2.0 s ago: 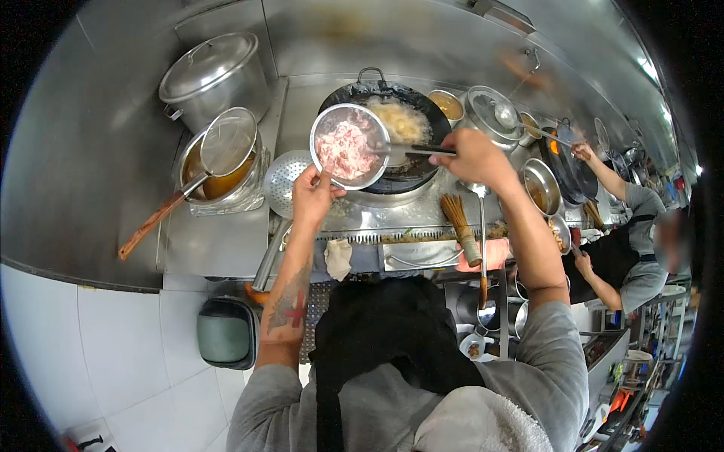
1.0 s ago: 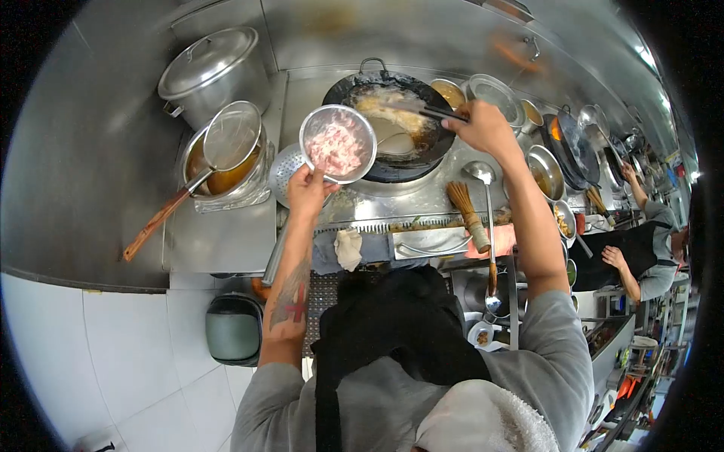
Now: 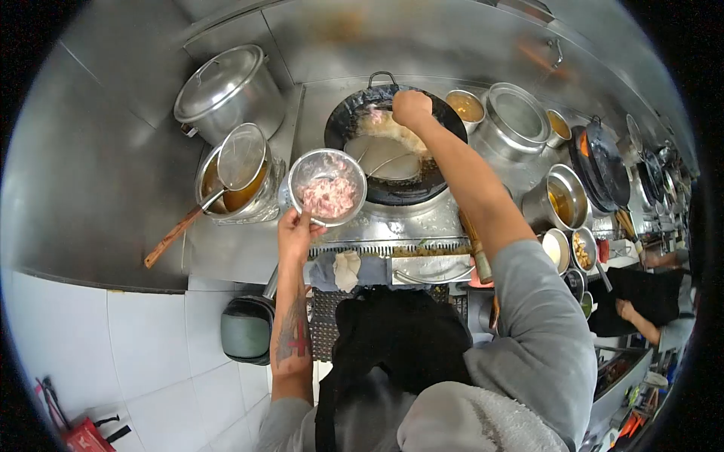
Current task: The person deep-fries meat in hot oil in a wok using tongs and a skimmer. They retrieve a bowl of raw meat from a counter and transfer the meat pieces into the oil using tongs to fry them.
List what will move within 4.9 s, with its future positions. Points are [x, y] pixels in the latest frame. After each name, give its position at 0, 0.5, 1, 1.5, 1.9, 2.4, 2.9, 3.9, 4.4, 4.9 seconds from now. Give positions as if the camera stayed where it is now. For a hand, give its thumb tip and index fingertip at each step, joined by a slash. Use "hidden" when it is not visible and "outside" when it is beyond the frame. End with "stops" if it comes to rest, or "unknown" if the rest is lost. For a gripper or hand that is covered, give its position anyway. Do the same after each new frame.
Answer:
steel bowl of raw meat: [327, 186] [334, 166] [337, 174] [320, 181] [346, 171] [345, 175] [328, 186] [338, 178] [332, 183] [380, 161]
metal tongs with black grips: [387, 108] [393, 165] [417, 161] [441, 154] [392, 174] [412, 110] [397, 94] [417, 106] [421, 94] [395, 171]
left hand: [307, 205]/[314, 209] [315, 189]/[323, 188] [322, 190]/[329, 194] [304, 195]/[311, 200] [320, 192]/[328, 191] [327, 192]/[334, 196] [310, 207]/[318, 209] [318, 197]/[326, 198] [312, 205]/[319, 208] [354, 176]/[361, 178]
right hand: [400, 104]/[404, 104] [416, 175]/[431, 159] [441, 185]/[456, 181] [457, 149]/[460, 148] [418, 184]/[432, 172] [429, 114]/[434, 110] [409, 94]/[412, 91] [433, 113]/[440, 105] [433, 99]/[439, 92] [421, 184]/[432, 172]

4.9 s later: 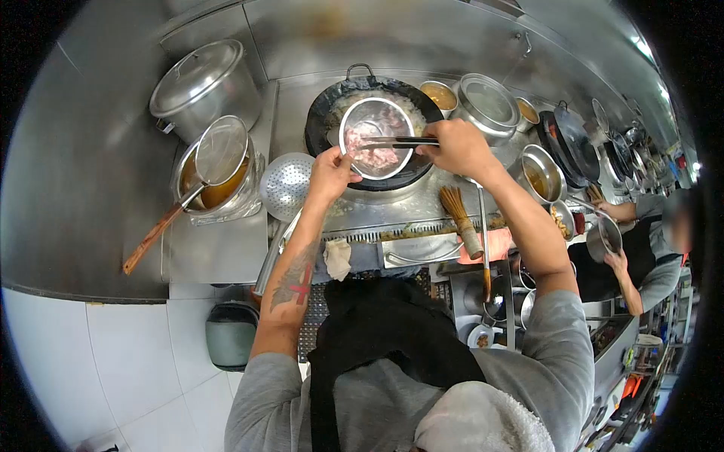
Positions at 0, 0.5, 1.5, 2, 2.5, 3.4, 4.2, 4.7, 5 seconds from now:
steel bowl of raw meat: [377, 138] [331, 151] [352, 153] [298, 178] [319, 139] [314, 160] [353, 124] [317, 152] [319, 156]
metal tongs with black grips: [398, 142] [419, 90] [393, 152] [352, 109] [394, 98] [374, 92] [395, 128] [424, 94] [424, 90]
left hand: [352, 153]/[357, 156] [314, 167]/[321, 171] [334, 169]/[338, 176] [285, 198]/[291, 200] [302, 166]/[308, 169] [302, 180]/[307, 185] [333, 146]/[339, 150] [304, 171]/[309, 176] [304, 176]/[309, 182]
right hand: [424, 153]/[432, 142] [440, 98]/[447, 96] [415, 159]/[433, 155] [366, 108]/[370, 103] [413, 100]/[425, 89] [396, 93]/[403, 88] [420, 135]/[431, 127] [442, 95]/[446, 93] [432, 96]/[438, 95]

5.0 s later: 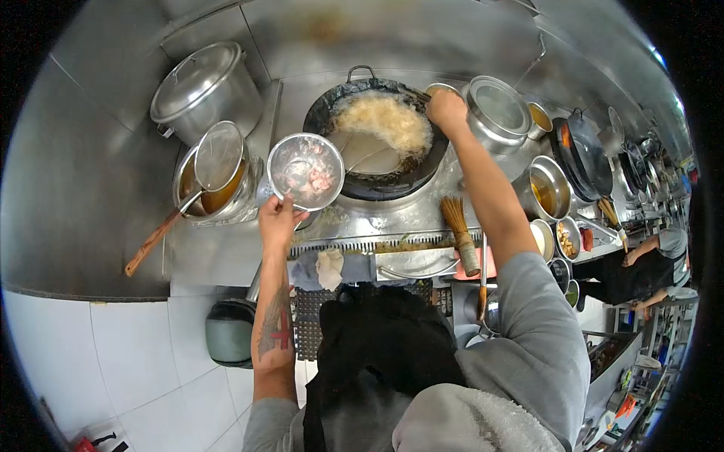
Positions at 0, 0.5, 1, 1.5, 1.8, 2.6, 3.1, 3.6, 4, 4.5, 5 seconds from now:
steel bowl of raw meat: [305, 172] [348, 155] [293, 178] [309, 183] [339, 187] [346, 200] [352, 207] [366, 210] [374, 216] [361, 223] [244, 293]
metal tongs with black grips: [423, 98] [390, 168] [431, 145] [445, 128] [452, 155] [511, 130] [514, 133] [496, 161] [510, 131] [487, 166] [425, 192]
left hand: [289, 193]/[295, 199] [330, 173]/[332, 181] [279, 197]/[284, 202] [287, 204]/[293, 210] [310, 214]/[312, 213] [307, 232]/[310, 234] [310, 237]/[313, 240] [324, 241]/[327, 243] [333, 248]/[336, 251] [319, 250]/[323, 249] [216, 311]/[223, 312]
right hand: [431, 105]/[439, 103] [413, 182]/[424, 175] [446, 148]/[449, 147] [465, 149]/[474, 146] [473, 174]/[478, 167] [526, 139]/[527, 140] [531, 144]/[531, 144] [509, 170]/[510, 174] [525, 139]/[523, 141] [501, 171]/[503, 176] [426, 262]/[421, 258]

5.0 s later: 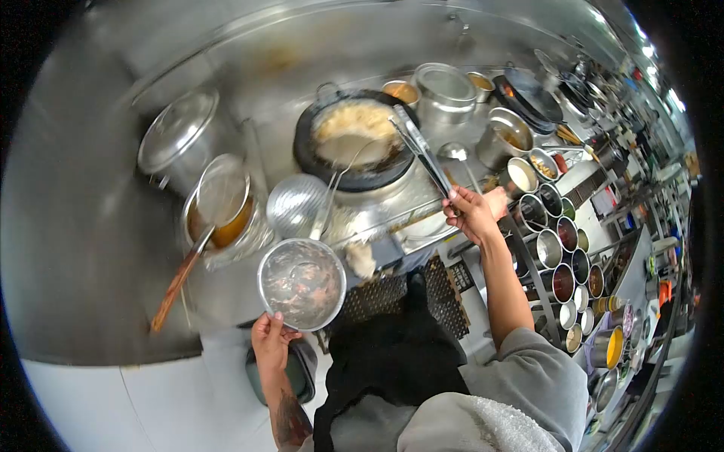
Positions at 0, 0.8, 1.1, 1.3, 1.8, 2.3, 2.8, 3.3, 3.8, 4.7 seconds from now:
steel bowl of raw meat: [302, 284] [275, 437] [264, 432] [241, 399] [454, 361] [563, 405] stops
metal tongs with black grips: [423, 153] [221, 264] [220, 276] [222, 283] [222, 283] [222, 283] [222, 283] [222, 283] [222, 283] [228, 278]
left hand: [277, 313]/[285, 313] outside outside [237, 422]/[244, 422] [431, 369]/[431, 365] [541, 439]/[532, 431] outside [394, 322]/[387, 310] [461, 265]/[455, 255] [239, 289]/[231, 294]
right hand: [451, 190]/[445, 192] [218, 305]/[221, 280] [216, 327]/[220, 298] [297, 369]/[298, 352] [458, 410]/[468, 401] outside [462, 441]/[469, 434] [445, 405]/[455, 396] [435, 447]/[442, 448] [445, 380]/[450, 368]

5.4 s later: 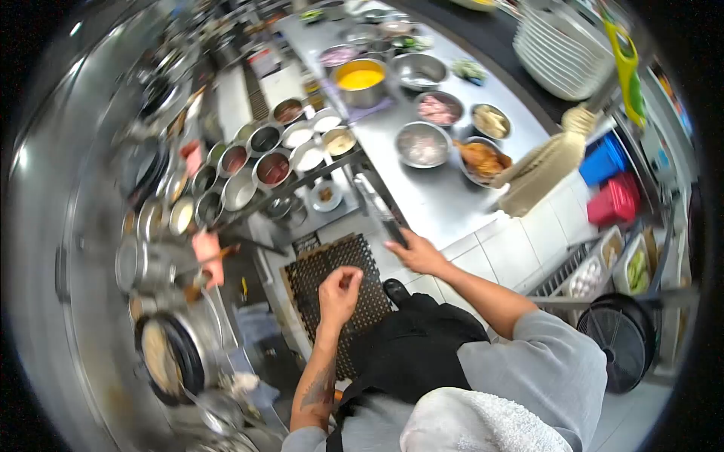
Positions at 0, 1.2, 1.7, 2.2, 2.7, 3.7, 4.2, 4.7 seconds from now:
steel bowl of raw meat: [438, 108] [226, 181] [161, 396] [200, 419] [141, 395] [165, 413] [149, 396] [171, 412]
metal tongs with black grips: [381, 211] [260, 167] [137, 333] [150, 368] [138, 359] [134, 350] [151, 364] [148, 343]
left hand: [361, 275]/[357, 272] [242, 207]/[245, 208] [193, 392]/[194, 389] [240, 423]/[239, 421] [171, 395]/[171, 392] [200, 415]/[199, 412] [175, 390]/[175, 387] [200, 413]/[199, 411]
right hand: [385, 243]/[395, 240] [289, 164]/[291, 154] [143, 322]/[142, 313] [147, 366]/[148, 358] [134, 345]/[130, 339] [130, 344]/[127, 338] [147, 352]/[144, 343] [143, 334]/[143, 329]

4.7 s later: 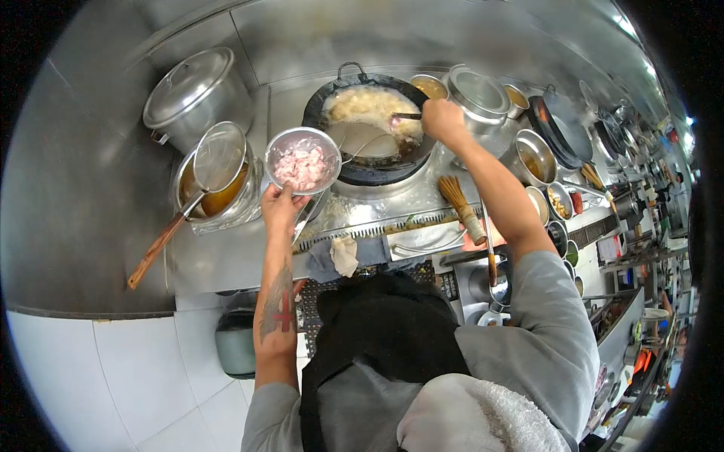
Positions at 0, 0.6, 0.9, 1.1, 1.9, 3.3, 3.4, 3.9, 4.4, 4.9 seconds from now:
steel bowl of raw meat: [303, 160] [315, 156] [357, 137] [389, 145] [456, 193] [353, 169] [343, 163] [329, 178] [337, 167] [333, 177]
metal tongs with black grips: [408, 116] [396, 93] [427, 102] [427, 121] [495, 171] [413, 159] [400, 165] [409, 133] [399, 160] [417, 136]
wire-handled mesh skimmer: [362, 141] [362, 141] [361, 140] [361, 140] [360, 138] [323, 137] stops
left hand: [290, 182]/[292, 179] [299, 177]/[302, 176] [330, 153]/[332, 155] [361, 160]/[366, 158] [276, 170]/[286, 155] [333, 189]/[338, 186] [323, 182]/[328, 182] [308, 190]/[311, 194] [311, 183]/[314, 187] [313, 190]/[318, 190]
right hand: [426, 116]/[432, 115] [420, 102]/[433, 94] [436, 139]/[450, 142] [435, 159]/[436, 168] [486, 208]/[487, 216] [421, 170]/[426, 164] [427, 175]/[430, 162] [441, 141]/[449, 136] [423, 168]/[439, 161] [448, 151]/[454, 146]

